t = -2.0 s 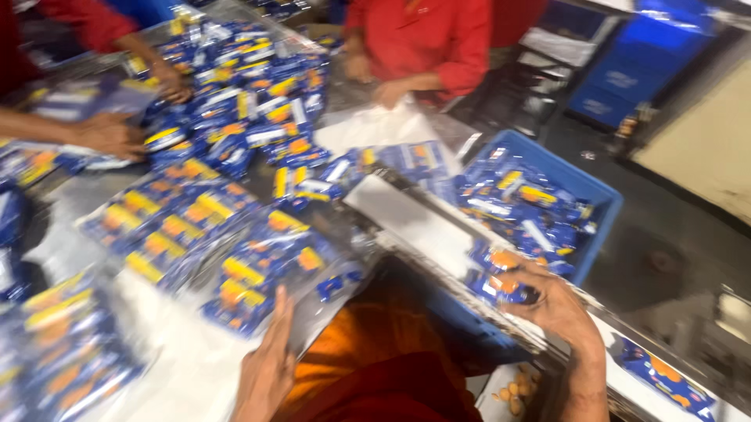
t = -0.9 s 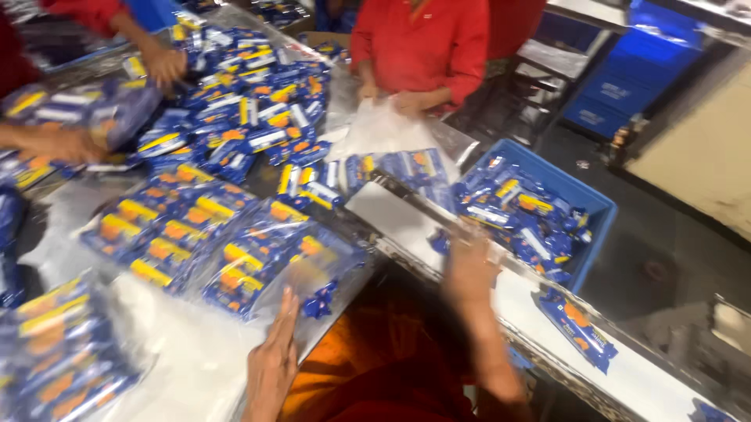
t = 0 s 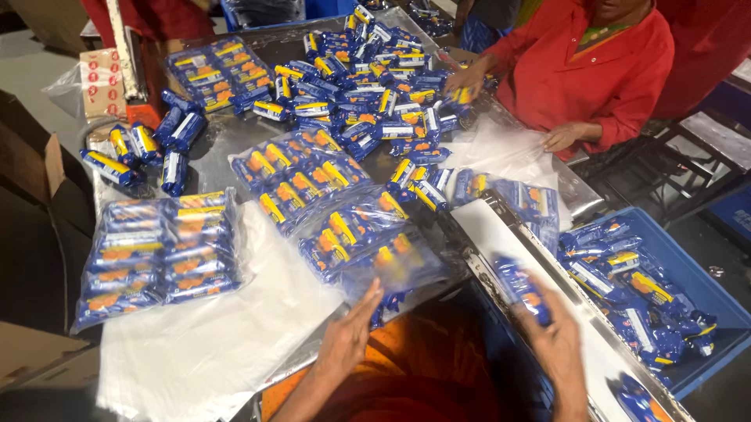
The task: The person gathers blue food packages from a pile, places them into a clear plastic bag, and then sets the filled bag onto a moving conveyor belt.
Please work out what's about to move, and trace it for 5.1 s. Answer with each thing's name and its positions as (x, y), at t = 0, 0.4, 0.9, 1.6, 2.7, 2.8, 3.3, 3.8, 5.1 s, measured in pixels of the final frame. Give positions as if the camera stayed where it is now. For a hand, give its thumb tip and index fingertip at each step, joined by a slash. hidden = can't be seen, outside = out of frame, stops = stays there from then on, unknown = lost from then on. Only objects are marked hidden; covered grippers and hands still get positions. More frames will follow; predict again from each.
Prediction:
clear plastic bag: (366, 249) (358, 242) (343, 244) (285, 169) (314, 192) stops
clear plastic bag: hidden hidden hidden (270, 295) (298, 303) (304, 305) (317, 298) (336, 306) (333, 285)
blue biscuit packets: (522, 291) (367, 268) (338, 277) hidden hidden hidden hidden hidden hidden
left hand: (362, 322)/(378, 289) (359, 325)/(379, 282) (346, 325)/(350, 285) (309, 312)/(298, 288) (318, 288)/(322, 292) (330, 292)/(333, 297) (309, 305)/(312, 304) (371, 304)/(373, 296) (365, 321)/(367, 309)
right hand: (517, 309)/(529, 277) (359, 304)/(356, 270) (344, 318)/(338, 274) (302, 218)/(292, 187) (330, 314)/(325, 312) (334, 310)/(329, 313) (341, 304)/(355, 291) (409, 290)/(425, 299) (454, 326)/(455, 295)

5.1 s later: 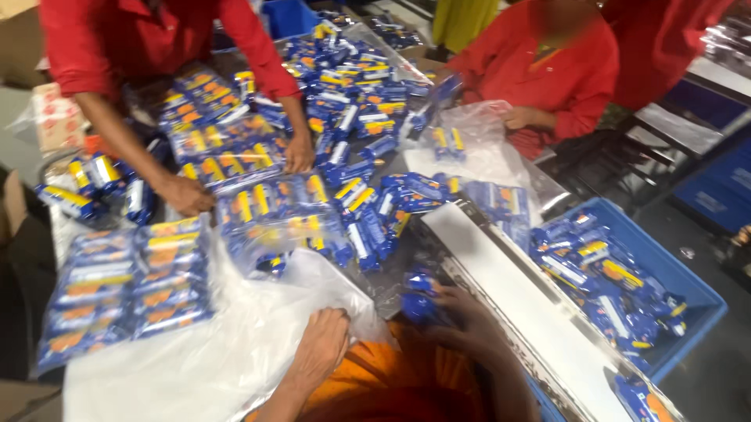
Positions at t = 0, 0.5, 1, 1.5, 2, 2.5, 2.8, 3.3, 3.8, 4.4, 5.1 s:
clear plastic bag: (279, 223) (279, 223) (279, 223) (279, 223) (279, 223) (279, 223) (279, 223) (246, 175) (261, 182) stops
clear plastic bag: (311, 305) (303, 301) (298, 300) (295, 295) (311, 293) (314, 290) (333, 292) (319, 280) (342, 283) (345, 285) (325, 282)
blue biscuit packets: (419, 299) (285, 238) (275, 234) (275, 234) (275, 234) (275, 234) (275, 234) hidden hidden hidden hidden
blue biscuit packets: hidden hidden (395, 293) (363, 248) (386, 269) (386, 269) (352, 216) (346, 204) stops
blue biscuit packets: hidden hidden hidden hidden hidden hidden hidden hidden outside (537, 306) (352, 314)
left hand: (346, 338)/(347, 326) (339, 331)/(340, 326) (330, 308)/(334, 302) (352, 320)/(336, 300) (341, 311)/(348, 296) (320, 298)/(329, 300) (349, 319)/(345, 315) (346, 325)/(354, 320) (334, 307)/(334, 298) (350, 352)/(358, 311) (310, 351)/(325, 303)
right hand: (433, 334)/(432, 302) (298, 247)/(310, 246) (424, 295)/(401, 288) (355, 253)/(361, 246) (353, 313)/(357, 308) (385, 291)/(392, 296) (356, 246)/(344, 222) (280, 249)/(265, 222) (377, 328)/(378, 322) (520, 325)/(540, 298) (341, 328)/(343, 301)

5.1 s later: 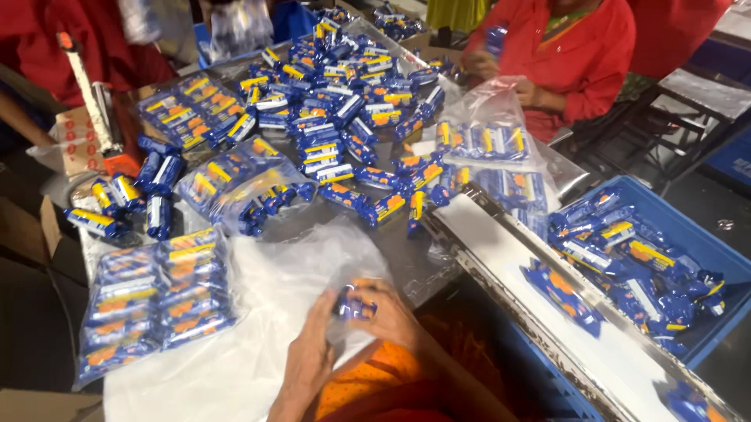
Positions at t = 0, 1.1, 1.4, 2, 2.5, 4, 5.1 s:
clear plastic bag: (329, 275) (347, 267) (362, 271) (342, 273) (355, 257) (336, 273) (335, 268)
blue biscuit packets: (356, 305) (374, 231) stops
blue biscuit packets: hidden hidden (462, 205) (434, 290) (351, 235) (335, 246) (335, 246)
blue biscuit packets: hidden hidden hidden hidden (538, 261) (298, 297) (322, 270)
left hand: (320, 344)/(330, 297) (338, 340)/(362, 305) (359, 323)/(358, 295) (354, 316)/(353, 252) (358, 341)/(376, 313) (317, 349)/(343, 299) (322, 328)/(314, 273)
right hand: (350, 320)/(351, 294) (355, 258)/(361, 232) (443, 236)/(442, 234) (436, 306)/(431, 275) (332, 266)/(341, 235) (313, 311)/(307, 273) (498, 260)/(506, 231)

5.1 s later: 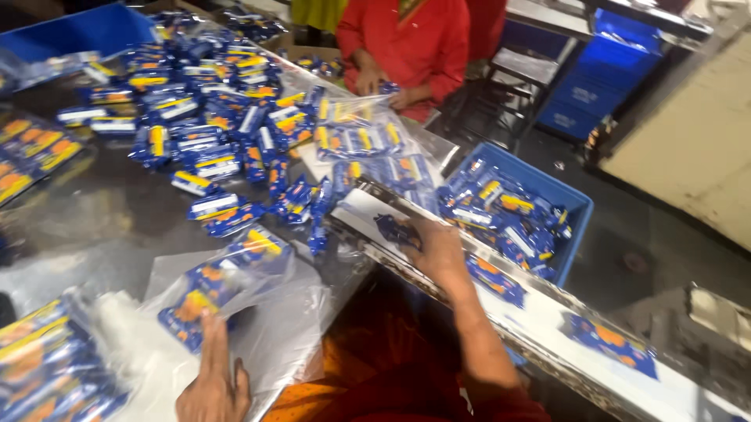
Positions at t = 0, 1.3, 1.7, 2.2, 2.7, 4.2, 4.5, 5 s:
clear plastic bag: (241, 299) (273, 302) (264, 297) (257, 292) (269, 295) (233, 292) stops
blue biscuit packets: (401, 232) (327, 301) stops
blue biscuit packets: hidden (406, 220) (454, 270) (293, 301) (300, 302) (240, 301) stops
blue biscuit packets: hidden hidden hidden hidden hidden (246, 323) (236, 325) (226, 328)
left hand: (238, 369)/(215, 311) (260, 367)/(254, 308) (252, 369)/(257, 302) (281, 379)/(285, 323) (277, 380)/(290, 328) (267, 380)/(270, 323) (261, 389)/(266, 335) (311, 363)/(309, 327)
right hand: (406, 249)/(408, 220) (397, 231)/(402, 216) (444, 292)/(442, 260) (283, 344)/(278, 318) (319, 307)/(311, 287) (255, 345)/(235, 325) (274, 340)/(255, 332) (279, 311)/(254, 280)

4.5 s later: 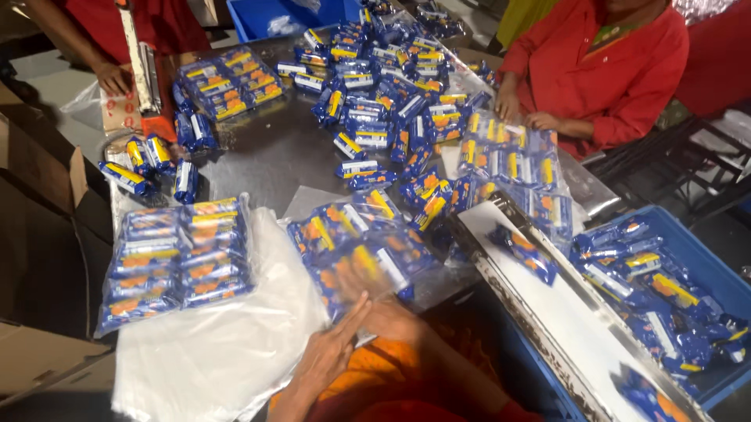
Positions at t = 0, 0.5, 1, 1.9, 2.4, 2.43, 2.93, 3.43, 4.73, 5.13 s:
clear plastic bag: (361, 258) (354, 258) (303, 193) stops
clear plastic bag: hidden hidden (349, 297) (359, 278) (377, 283) (385, 285) (360, 286) (369, 276) (379, 271) (391, 279)
blue biscuit packets: hidden hidden hidden (621, 350) (621, 350) (621, 350) (610, 344) (470, 298) (402, 239) (402, 239)
left hand: (346, 349)/(366, 305) (389, 348)/(399, 315) (398, 355)/(398, 330) (398, 298)/(391, 296) (380, 286)/(383, 286) (385, 292)/(387, 289) (398, 316)/(406, 310) (388, 329)/(403, 282) (353, 359)/(375, 333) (364, 326)/(377, 278)
right hand: (364, 312)/(351, 298) (378, 289)/(367, 253) (321, 229)/(309, 188) (394, 284)/(397, 292) (451, 293)/(451, 306) (459, 294)/(459, 299) (593, 367)/(604, 328) (484, 346)/(475, 303) (408, 285)/(406, 272) (572, 326)/(589, 298)

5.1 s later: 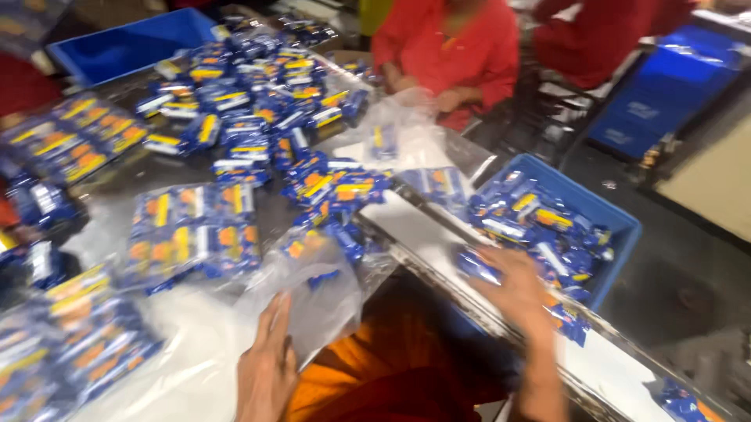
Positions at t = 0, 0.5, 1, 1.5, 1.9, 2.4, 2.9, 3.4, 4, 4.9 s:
clear plastic bag: (303, 293) (292, 291) (311, 285) (303, 294) (289, 293) (294, 303) (288, 299) (287, 303) (306, 303) (298, 302)
blue biscuit packets: (479, 265) (311, 330) (304, 262) (295, 268) (287, 273) (276, 280) stops
blue biscuit packets: hidden hidden (511, 294) (474, 278) (419, 304) (217, 323) (231, 314) stops
blue biscuit packets: hidden hidden hidden hidden hidden (500, 285) (420, 238) (457, 283) (348, 280) (340, 307)
blue biscuit packets: hidden hidden hidden hidden hidden hidden hidden hidden (514, 303) (449, 317)
left hand: (283, 348)/(285, 297) (304, 375)/(313, 305) (302, 391)/(320, 343) (306, 320)/(311, 275) (307, 352)/(316, 284) (299, 401)/(318, 347) (280, 377)/(285, 313) (280, 372)/(281, 304) (305, 391)/(332, 352) (295, 363)/(297, 294)
right hand: (473, 283)/(480, 255) (320, 345)/(312, 319) (289, 292)/(283, 268) (476, 286)/(481, 262) (433, 327)/(422, 296) (250, 350)/(241, 317) (397, 240)/(404, 222) (455, 311)/(445, 288) (334, 289)/(347, 265) (451, 341)/(437, 309)

